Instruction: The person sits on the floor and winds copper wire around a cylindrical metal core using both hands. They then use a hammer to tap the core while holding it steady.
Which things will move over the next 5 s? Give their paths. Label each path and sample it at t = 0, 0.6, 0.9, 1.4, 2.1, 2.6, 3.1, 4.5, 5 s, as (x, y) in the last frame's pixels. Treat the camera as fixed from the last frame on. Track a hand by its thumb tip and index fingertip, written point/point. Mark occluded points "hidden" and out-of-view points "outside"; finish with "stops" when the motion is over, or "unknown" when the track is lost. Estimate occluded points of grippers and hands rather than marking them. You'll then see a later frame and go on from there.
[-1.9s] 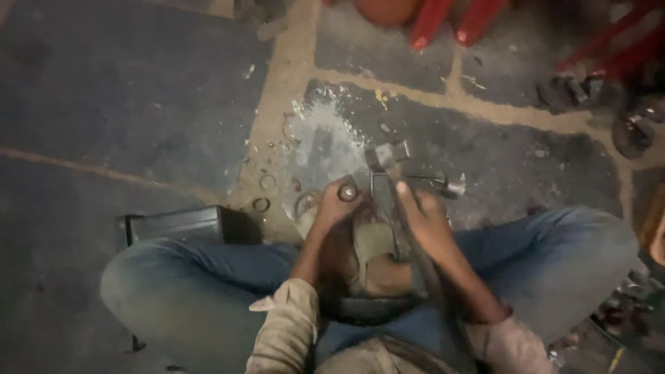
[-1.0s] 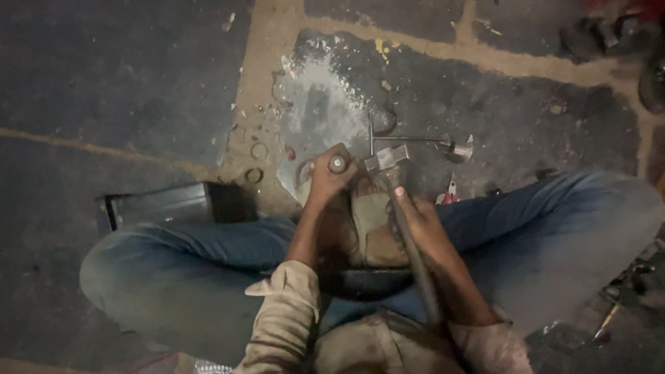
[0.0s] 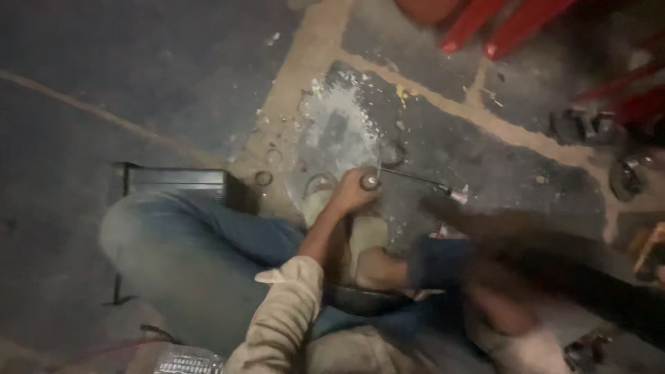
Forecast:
long-handled steel hammer: (566, 272) (408, 218) (417, 214) (588, 234) (442, 240) (422, 241) (410, 237) (407, 221) (558, 266)
cylindrical metal core: (369, 182) (365, 180) (367, 180) (373, 178) (348, 168) (351, 173) (353, 176) (357, 178) (368, 178)
left hand: (380, 190)/(375, 180) (377, 186)/(372, 178) (378, 184)/(373, 178) (385, 185)/(381, 175) (368, 170)/(359, 173) (368, 177)/(358, 178) (370, 178)/(359, 177) (370, 185)/(363, 182) (377, 186)/(372, 182)
right hand: (433, 228)/(452, 232) (397, 221)/(406, 214) (402, 215)/(417, 209) (474, 239)/(474, 229) (441, 228)/(436, 237) (420, 236)/(415, 239) (407, 237)/(406, 236) (402, 227)/(404, 219) (437, 228)/(441, 227)

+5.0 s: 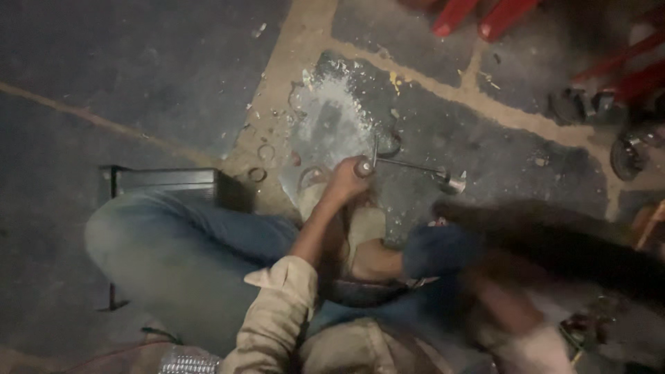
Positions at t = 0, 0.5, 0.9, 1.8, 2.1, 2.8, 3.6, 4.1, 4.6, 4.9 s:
long-handled steel hammer: (561, 249) (400, 214) (402, 220) (427, 227) (422, 230) (409, 233) (404, 229) stops
cylindrical metal core: (364, 168) (353, 167) (351, 169) (375, 180) (350, 158) (347, 161) (351, 164) stops
left hand: (373, 176)/(368, 172) (365, 171)/(356, 168) (364, 173)/(355, 174) (379, 188)/(378, 175) (362, 166)/(356, 152) (359, 169)/(356, 161) (365, 173)/(362, 165) stops
right hand: (435, 216)/(439, 215) (404, 215)/(400, 221) (399, 222)/(399, 226) (422, 232)/(422, 249) (424, 231)/(417, 244) (409, 233)/(402, 246) (406, 230)/(406, 241) (404, 231)/(402, 240) (403, 232)/(399, 244) (402, 232)/(396, 246)

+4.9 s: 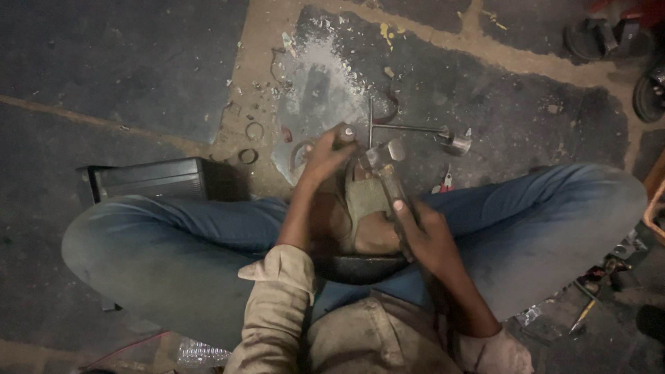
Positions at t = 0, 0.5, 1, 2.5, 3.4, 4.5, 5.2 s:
long-handled steel hammer: (399, 204) (404, 191) (386, 173) (621, 164) (383, 164) (396, 204) (391, 209)
cylindrical metal core: (345, 136) (350, 136) (352, 140) (347, 128) (349, 136) (265, 141) (298, 136)
left hand: (356, 146)/(353, 132) (362, 145)/(357, 135) (363, 148)/(363, 137) (364, 129)/(355, 133) (365, 135)/(357, 121) (271, 124)/(277, 135) (318, 128)/(313, 130)
right hand: (400, 204)/(396, 218) (403, 197)/(409, 204) (380, 185)/(394, 181) (525, 186)/(516, 183) (379, 175)/(389, 173) (402, 183)/(385, 204) (397, 186)/(382, 209)

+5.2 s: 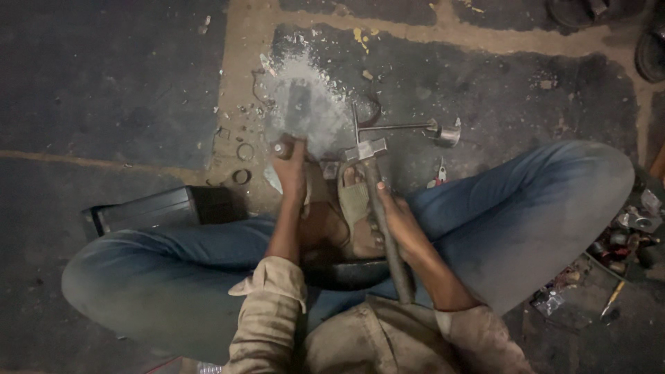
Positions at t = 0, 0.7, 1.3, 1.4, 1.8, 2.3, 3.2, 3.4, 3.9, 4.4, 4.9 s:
long-handled steel hammer: (382, 210) (394, 165) (375, 160) (401, 132) (395, 171) (397, 196) (377, 181) (436, 147) (533, 128) (574, 164) (407, 154)
cylindrical metal core: (284, 150) (331, 143) (321, 144) (321, 139) (279, 142) (266, 153) (321, 152) (322, 144) (334, 140) (333, 140) (274, 144)
left hand: (302, 140)/(297, 143) (345, 148)/(340, 147) (338, 132)/(331, 135) (339, 130)/(331, 134) (311, 126)/(309, 129) (282, 136)/(281, 142) (334, 147)/(327, 153) (339, 141)/(330, 147) (349, 140)/(342, 139) (344, 137)/(338, 137) (288, 130)/(292, 139)
right hand: (384, 187)/(374, 211) (384, 184)/(399, 185) (374, 172)/(391, 174) (405, 156)/(417, 161) (392, 180)/(405, 197) (401, 179)/(394, 203) (373, 184)/(386, 190) (420, 180)/(422, 169) (433, 164)/(438, 152) (417, 161)/(428, 155) (410, 152)/(407, 175)

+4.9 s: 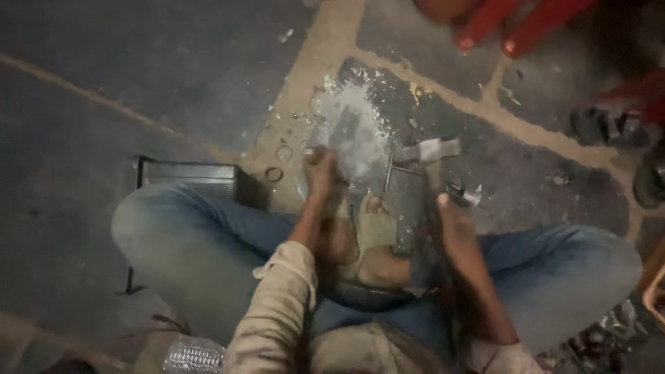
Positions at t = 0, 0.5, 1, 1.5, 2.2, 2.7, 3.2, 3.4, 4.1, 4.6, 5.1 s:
long-handled steel hammer: (439, 203) (425, 233) (418, 233) (401, 205) (429, 197) (445, 197) (416, 211) (431, 225) (414, 240) (409, 243) (410, 221)
cylindrical metal core: (316, 157) (305, 164) (333, 168) (368, 175) (376, 170) (356, 163) (346, 160) (290, 159) (309, 162) (321, 165) (352, 174)
left hand: (333, 149)/(333, 157) (324, 156)/(318, 158) (352, 165)/(345, 171) (379, 178)/(377, 171) (385, 171)/(378, 161) (374, 161)/(367, 167) (356, 146)/(352, 152) (305, 145)/(310, 147) (329, 157)/(322, 161) (342, 160)/(336, 167) (367, 170)/(361, 176)
right hand: (445, 201)/(433, 221) (434, 215)/(415, 234) (423, 217)/(409, 238) (400, 222)/(416, 220) (434, 211)/(437, 225) (449, 213)/(451, 222) (417, 220)/(418, 226) (432, 220)/(426, 240) (421, 225)/(407, 247) (414, 225)/(402, 248) (403, 232)/(408, 230)

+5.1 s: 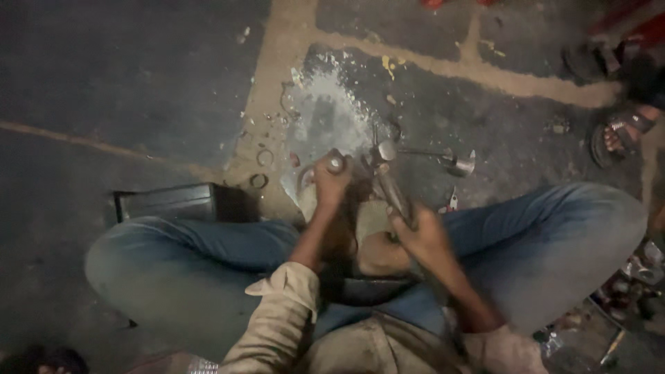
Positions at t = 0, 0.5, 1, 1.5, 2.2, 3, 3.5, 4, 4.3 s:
long-handled steel hammer: (398, 203) (385, 187) (417, 172) (392, 171) (416, 219) (397, 214) (385, 191) (417, 182) (430, 163)
cylindrical metal core: (335, 164) (350, 162) (356, 157) (350, 151) (288, 157) (324, 153) (334, 157) (350, 158) (349, 157)
left hand: (348, 158)/(344, 164) (360, 165)/(359, 152) (365, 156)/(359, 149) (359, 149)/(356, 148) (300, 143)/(297, 148) (342, 144)/(338, 157) (348, 148)/(344, 158) (357, 159)/(353, 153) (357, 154)/(351, 160)
right hand: (392, 215)/(398, 211) (387, 210)/(399, 212) (413, 192)/(424, 197) (391, 199)/(405, 198) (415, 224)/(418, 242) (397, 227)/(401, 233) (387, 209)/(404, 203) (412, 203)/(428, 196) (439, 194)/(445, 196)

